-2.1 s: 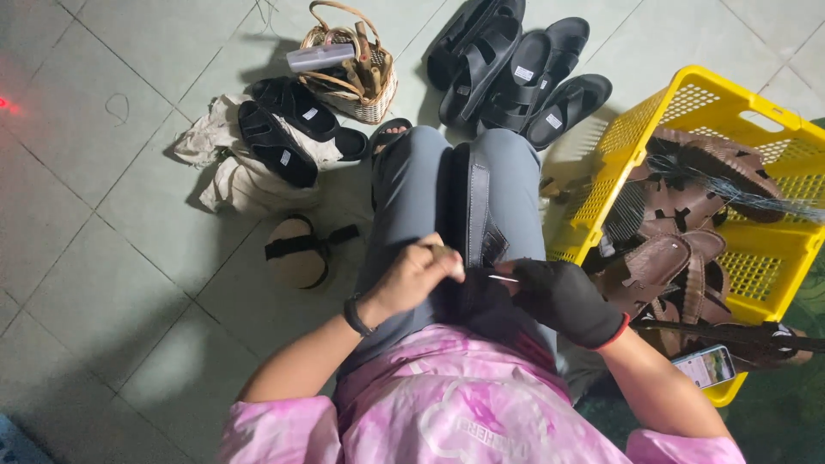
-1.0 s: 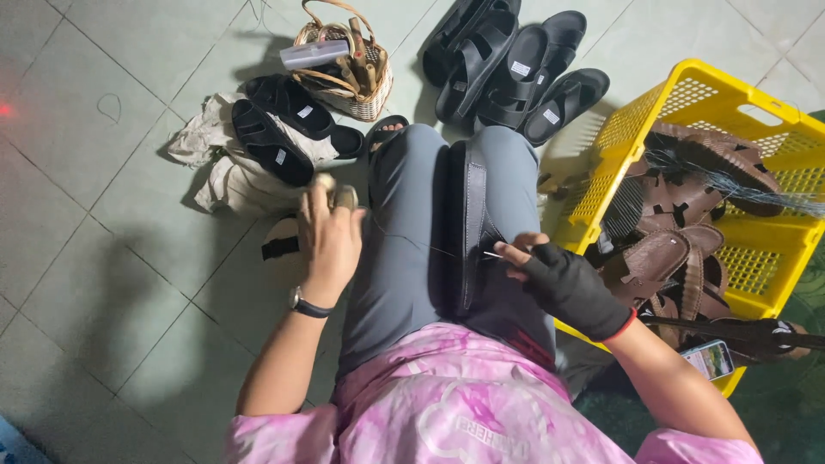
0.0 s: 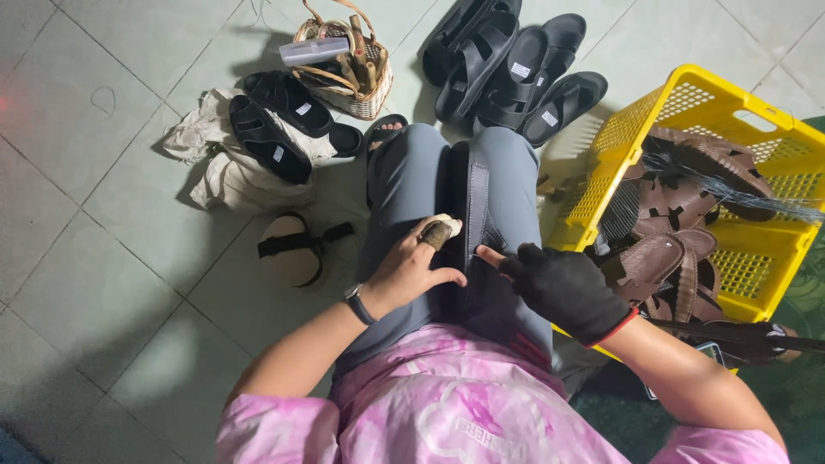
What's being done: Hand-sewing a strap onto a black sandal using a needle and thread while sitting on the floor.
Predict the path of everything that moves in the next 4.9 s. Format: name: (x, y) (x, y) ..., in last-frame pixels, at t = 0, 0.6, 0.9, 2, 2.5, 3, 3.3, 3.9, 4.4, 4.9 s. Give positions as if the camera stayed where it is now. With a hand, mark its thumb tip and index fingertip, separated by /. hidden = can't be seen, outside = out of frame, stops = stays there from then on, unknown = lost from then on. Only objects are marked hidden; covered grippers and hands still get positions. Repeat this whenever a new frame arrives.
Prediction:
sewing awl needle: (498, 259) (485, 256) (486, 260) (492, 270) (556, 206) (514, 271) (501, 263) (531, 275) (521, 260) (511, 250)
thin dark thread: hidden (450, 266) (461, 252) (480, 269) (486, 253) (491, 236) (497, 235) (498, 232) (495, 227) (416, 241)
left hand: (471, 279)/(457, 225) (464, 278)/(442, 264) (449, 251)/(455, 242) (476, 282)/(460, 282) (461, 268)/(429, 254) (419, 218)/(442, 215) (437, 234)/(466, 242) (449, 246)/(450, 254) (461, 267)/(429, 252) (383, 214)/(358, 186)
right hand: (510, 278)/(486, 252) (495, 279)/(492, 257) (487, 279)/(484, 252) (506, 293)/(499, 274) (577, 246)/(576, 216) (507, 287)/(503, 271) (492, 274)/(496, 264) (505, 280)/(498, 275) (500, 260)/(495, 255) (524, 274)/(521, 247)

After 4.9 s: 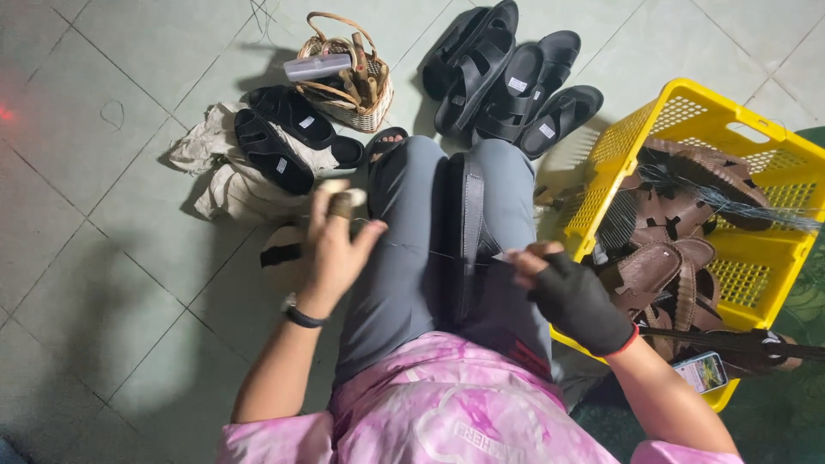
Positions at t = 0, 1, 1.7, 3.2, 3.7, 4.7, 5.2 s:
sewing awl needle: (508, 258) (494, 260) (486, 261) (517, 281) (525, 279) (507, 278) (501, 255)
thin dark thread: (415, 249) hidden hidden hidden hidden (449, 257) (448, 257)
left hand: (383, 222)/(359, 196) (474, 290)/(455, 225) (478, 284)/(462, 223) (477, 276)/(466, 275) (474, 294)/(460, 300) (431, 236)/(444, 245) (465, 281)/(426, 256)
right hand: (521, 282)/(517, 255) (498, 275)/(475, 252) (493, 279)/(484, 245) (543, 300)/(522, 289) (536, 306)/(524, 282) (503, 292)/(496, 280) (482, 268)/(479, 262)

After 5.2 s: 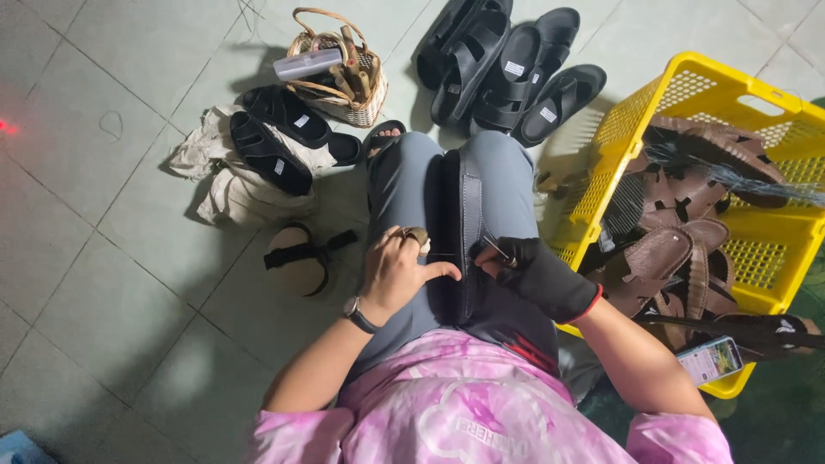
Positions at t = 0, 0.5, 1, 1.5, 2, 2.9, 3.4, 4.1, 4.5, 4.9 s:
sewing awl needle: (498, 249) (491, 256) (494, 256) (494, 257) (480, 255) (491, 260) (496, 262) (488, 251) (516, 262) (501, 241)
thin dark thread: (443, 254) (442, 249) hidden hidden hidden hidden (479, 262) (479, 254) (479, 249) (439, 243)
left hand: (461, 278)/(420, 253) (422, 240)/(425, 197) (473, 282)/(452, 220) (468, 280)/(451, 219) (473, 283)/(453, 219) (482, 266)/(465, 247) (482, 282)/(463, 281) (464, 258)/(460, 279) (439, 238)/(445, 240) (460, 259)/(421, 240)
right hand: (479, 264)/(475, 257) (505, 279)/(485, 247) (501, 274)/(478, 245) (504, 278)/(489, 259) (483, 273)/(478, 243) (510, 287)/(484, 255) (506, 286)/(494, 263) (499, 285)/(484, 241) (491, 272)/(490, 267) (474, 257)/(475, 252)

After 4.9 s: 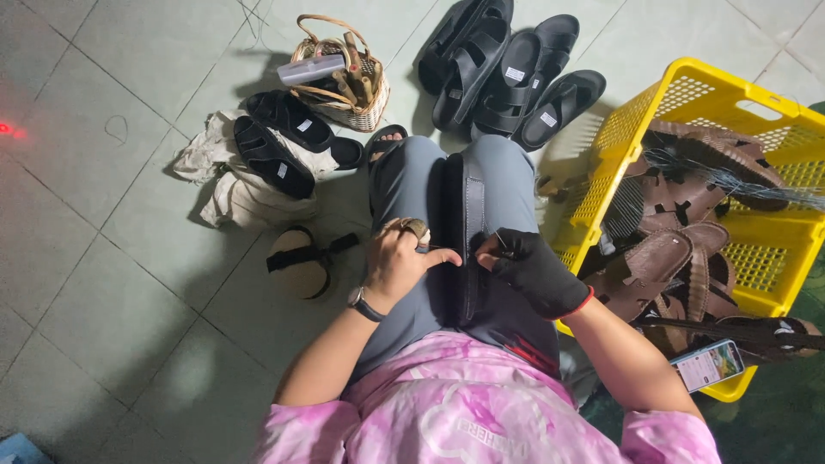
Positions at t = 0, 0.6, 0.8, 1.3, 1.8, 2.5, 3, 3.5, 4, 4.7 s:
sewing awl needle: (503, 244) (492, 252) (492, 251) (496, 252) (490, 252) (492, 253) (493, 254) (579, 225) (501, 265) (503, 242)
thin dark thread: (441, 246) hidden hidden hidden hidden hidden (480, 254) (533, 234) (489, 250) (445, 242)
left hand: (462, 262)/(423, 242) (477, 285)/(454, 223) (477, 283)/(455, 220) (472, 273)/(455, 221) (466, 269)/(435, 247) (466, 248)/(454, 237) (482, 270)/(463, 270) (477, 277)/(445, 243) (439, 228)/(455, 255) (466, 260)/(426, 243)
right hand: (476, 260)/(477, 254) (500, 271)/(482, 239) (502, 272)/(482, 241) (509, 277)/(488, 250) (493, 269)/(489, 248) (505, 275)/(481, 244) (513, 281)/(499, 259) (586, 262)/(592, 218) (497, 283)/(488, 270) (482, 254)/(479, 248)

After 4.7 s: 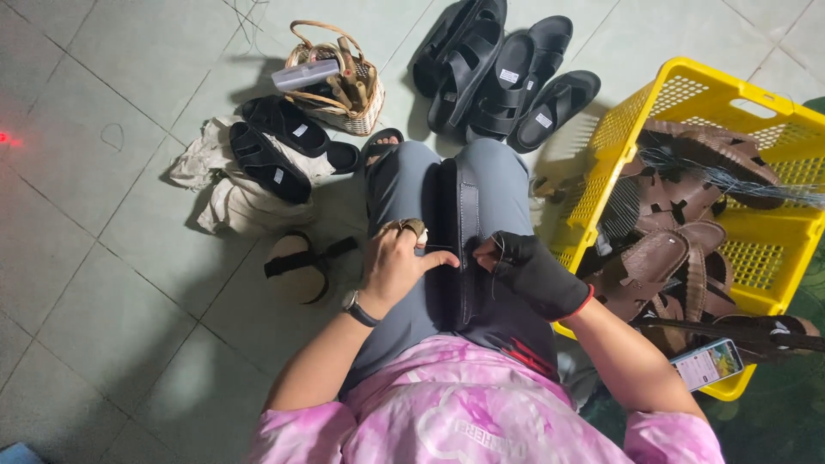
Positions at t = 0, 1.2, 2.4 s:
sewing awl needle: (498, 245) (491, 247) (480, 245)
left hand: (461, 264)/(420, 247) (466, 268)/(449, 212) (450, 255)/(443, 232)
right hand: (477, 257)/(474, 252) (508, 270)/(480, 239) (494, 265)/(487, 247)

